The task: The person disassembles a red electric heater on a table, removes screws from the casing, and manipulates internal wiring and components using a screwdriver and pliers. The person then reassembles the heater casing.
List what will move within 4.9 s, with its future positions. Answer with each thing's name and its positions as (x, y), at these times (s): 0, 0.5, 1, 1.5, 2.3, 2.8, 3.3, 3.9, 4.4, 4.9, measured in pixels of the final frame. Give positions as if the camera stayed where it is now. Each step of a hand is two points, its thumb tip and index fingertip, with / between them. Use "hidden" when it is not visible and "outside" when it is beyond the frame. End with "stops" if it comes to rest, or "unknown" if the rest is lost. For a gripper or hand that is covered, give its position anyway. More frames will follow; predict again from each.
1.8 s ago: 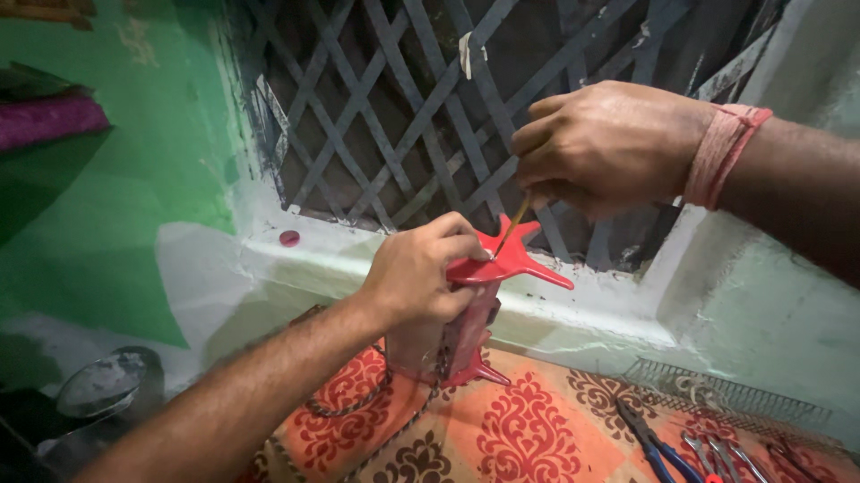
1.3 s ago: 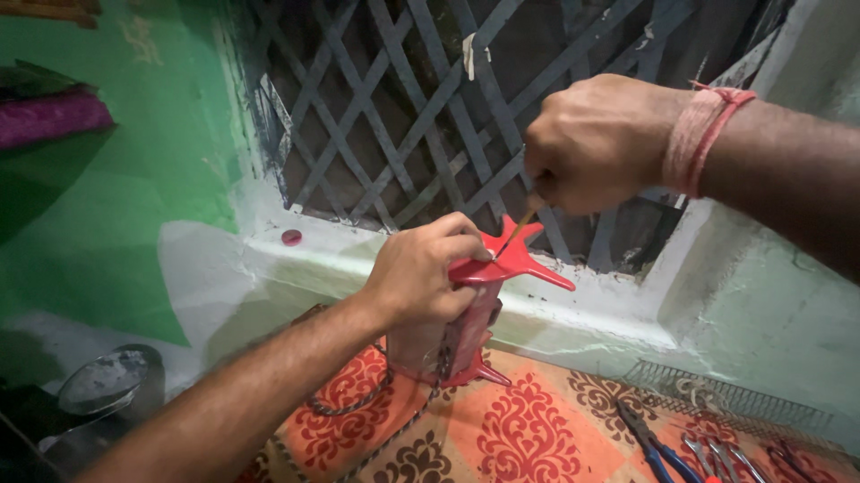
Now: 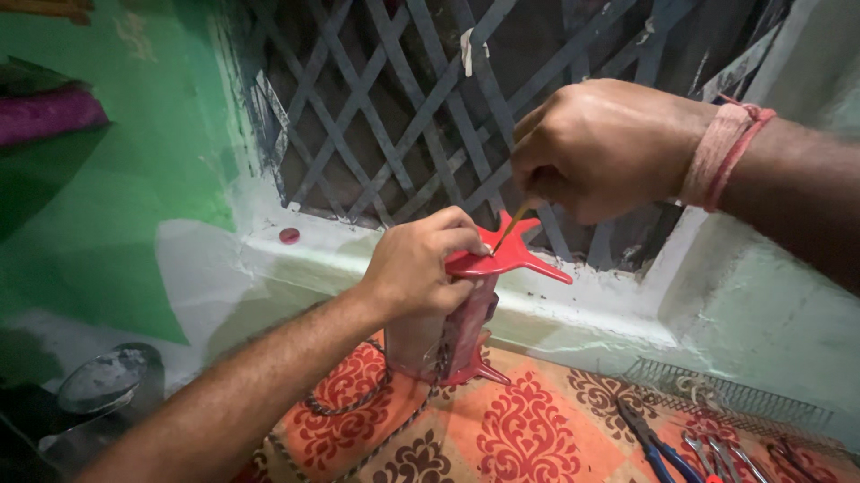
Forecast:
red electric heater: (456, 303) (452, 304) (452, 306) (451, 303) (450, 309) (453, 327) (482, 338) (450, 358) (454, 379) (456, 384)
small yellow screwdriver: (519, 215) (519, 217) (528, 226) (540, 194) (541, 237) (567, 264) (589, 290) (575, 359) (568, 383) (573, 387)
left hand: (471, 279)/(475, 255) (467, 280)/(474, 254) (467, 279)/(474, 252) (463, 279)/(466, 244) (417, 320)/(366, 296) (417, 379)/(438, 378) (453, 374)/(479, 368) (422, 370)/(438, 360) (430, 427)/(442, 413) (424, 436)/(405, 451)
right hand: (540, 192)/(535, 193) (531, 199)/(534, 194) (538, 211)/(533, 215) (527, 215)/(541, 201) (507, 268)/(527, 262) (528, 302)/(544, 293) (555, 318)/(557, 323) (555, 379)/(548, 372) (554, 409)/(549, 402) (558, 408)/(551, 396)

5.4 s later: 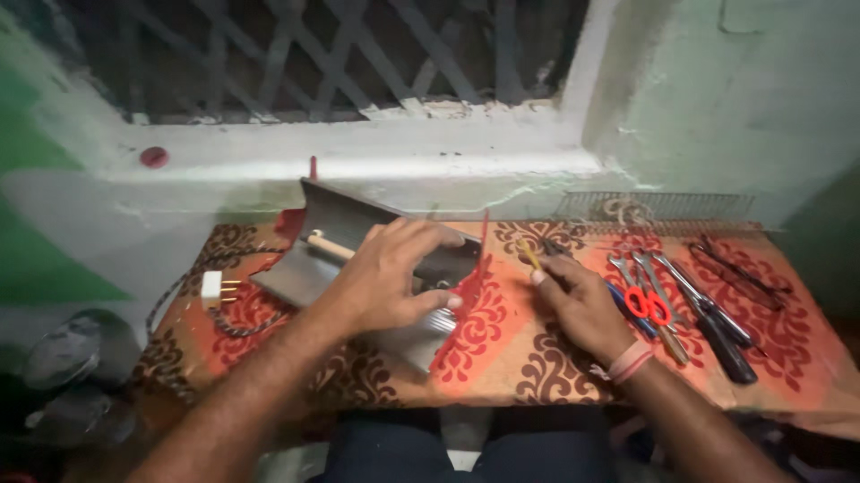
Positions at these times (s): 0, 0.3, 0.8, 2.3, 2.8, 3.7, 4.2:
small yellow screwdriver: (532, 260) (531, 291) (529, 314) (542, 310) (532, 298) (525, 302) (524, 301)
left hand: (452, 304)/(452, 241) (440, 319)/(451, 266) (453, 334)/(455, 270) (474, 256)/(466, 252) (470, 244)/(455, 243) (465, 247)/(448, 247) (464, 248)/(447, 245)
right hand: (537, 275)/(531, 265) (540, 303)/(540, 292) (541, 317)/(542, 313) (546, 316)/(547, 307) (543, 307)/(544, 298) (535, 312)/(536, 302) (532, 312)/(534, 302)

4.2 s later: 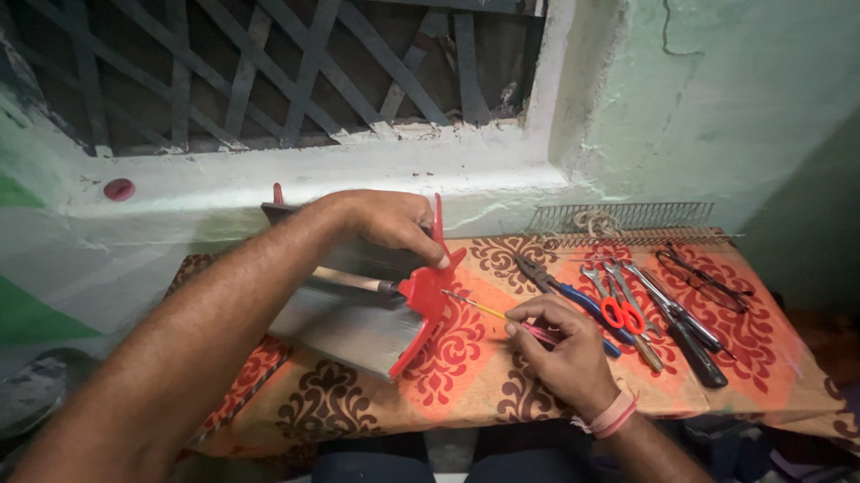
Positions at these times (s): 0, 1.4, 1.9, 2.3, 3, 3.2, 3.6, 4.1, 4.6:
red electric heater: (353, 284) (360, 295) (364, 295) stops
small yellow screwdriver: (504, 318) (496, 335) (499, 336) (508, 343) (503, 334) (505, 343) (498, 336) stops
left hand: (441, 267)/(425, 264) (446, 285)/(441, 281) (450, 287)/(442, 284) (451, 284)/(447, 284) (452, 291)/(454, 287) stops
right hand: (512, 328)/(514, 319) (524, 374)/(499, 333) (519, 363)/(505, 336) (518, 353)/(501, 334) (520, 359)/(512, 336) (520, 344)/(503, 337) (523, 368)/(507, 338) (527, 368)/(510, 339) (520, 357)/(505, 335)

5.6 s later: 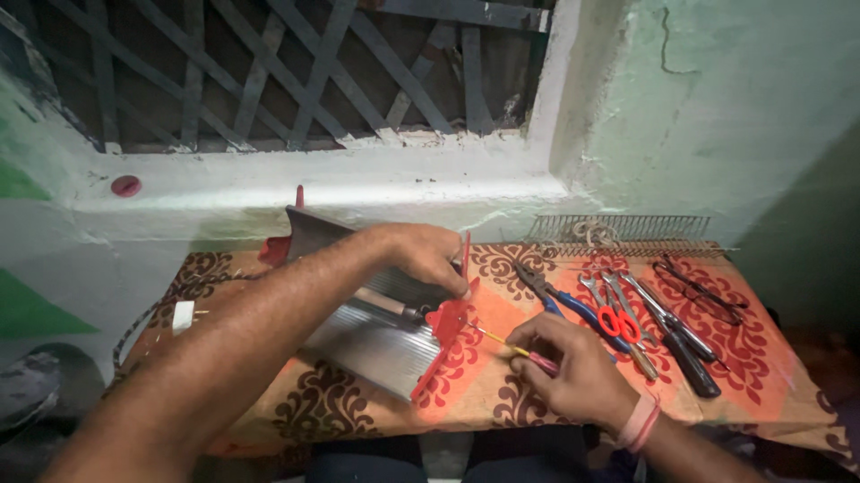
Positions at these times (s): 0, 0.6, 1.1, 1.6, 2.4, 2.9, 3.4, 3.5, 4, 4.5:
left hand: (459, 295)/(461, 290) (458, 302)/(462, 292) (459, 302)/(462, 292) (460, 304)/(468, 294) (462, 309)/(478, 298) (460, 308)/(475, 298) (460, 308)/(474, 298) (461, 308)/(477, 297) (460, 307)/(478, 295) (463, 306)/(462, 293)

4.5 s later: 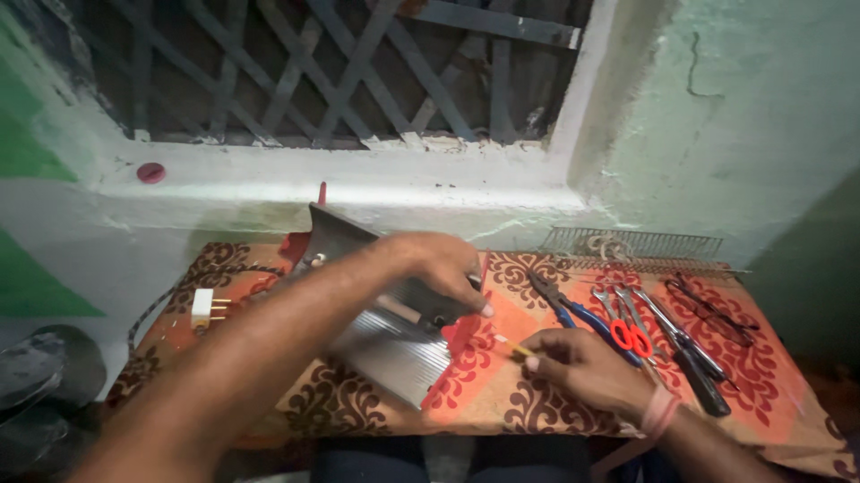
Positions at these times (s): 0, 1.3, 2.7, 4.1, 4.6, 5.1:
red electric heater: (388, 306) (382, 299) (405, 264) (427, 326) (422, 347) (430, 326)
small yellow screwdriver: (525, 353) (513, 291) (551, 235) (557, 295) (550, 328) (549, 327)
left hand: (480, 310)/(478, 298) (300, 209)/(318, 235) (264, 286)/(278, 238) (293, 288)/(287, 281) (290, 346)/(304, 315) (318, 320)/(330, 279)
right hand: (528, 363)/(520, 365) (503, 288)/(495, 300) (538, 239)/(524, 236) (533, 288)/(539, 263) (525, 339)/(546, 317) (510, 369)/(551, 317)

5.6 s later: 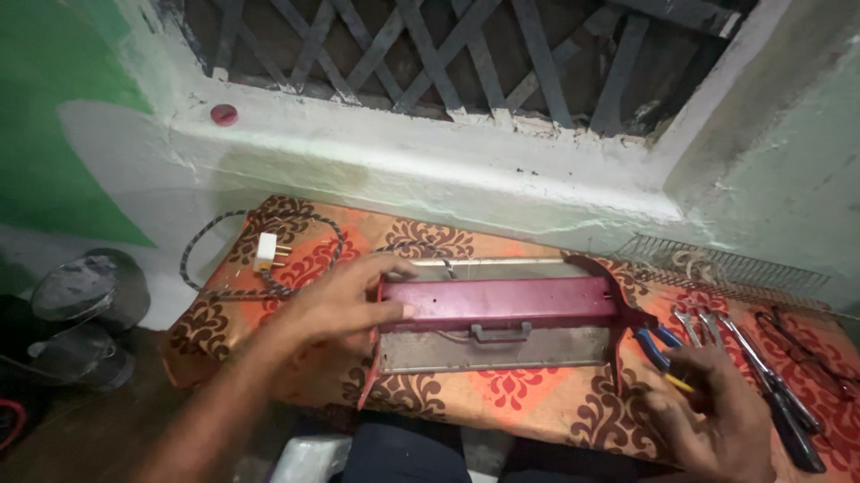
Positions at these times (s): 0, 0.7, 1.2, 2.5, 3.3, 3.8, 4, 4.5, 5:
small yellow screwdriver: (680, 385) (497, 373) (479, 376) (466, 395) (462, 387) (461, 384) (462, 383) (460, 384) (454, 385)
left hand: (408, 316)/(415, 276) (420, 324)/(428, 282) (417, 325)/(428, 283) (460, 269)/(439, 269) (459, 261)/(443, 237) (460, 285)/(461, 247) (437, 323)/(453, 255) (424, 326)/(456, 254) (424, 325)/(453, 260)
right hand: (648, 393)/(666, 355) (514, 401)/(511, 374) (508, 402)/(492, 366) (465, 401)/(463, 332) (465, 398)/(464, 326) (463, 395)/(460, 327) (464, 393)/(461, 327) (462, 396)/(460, 325) (454, 395)/(456, 325)

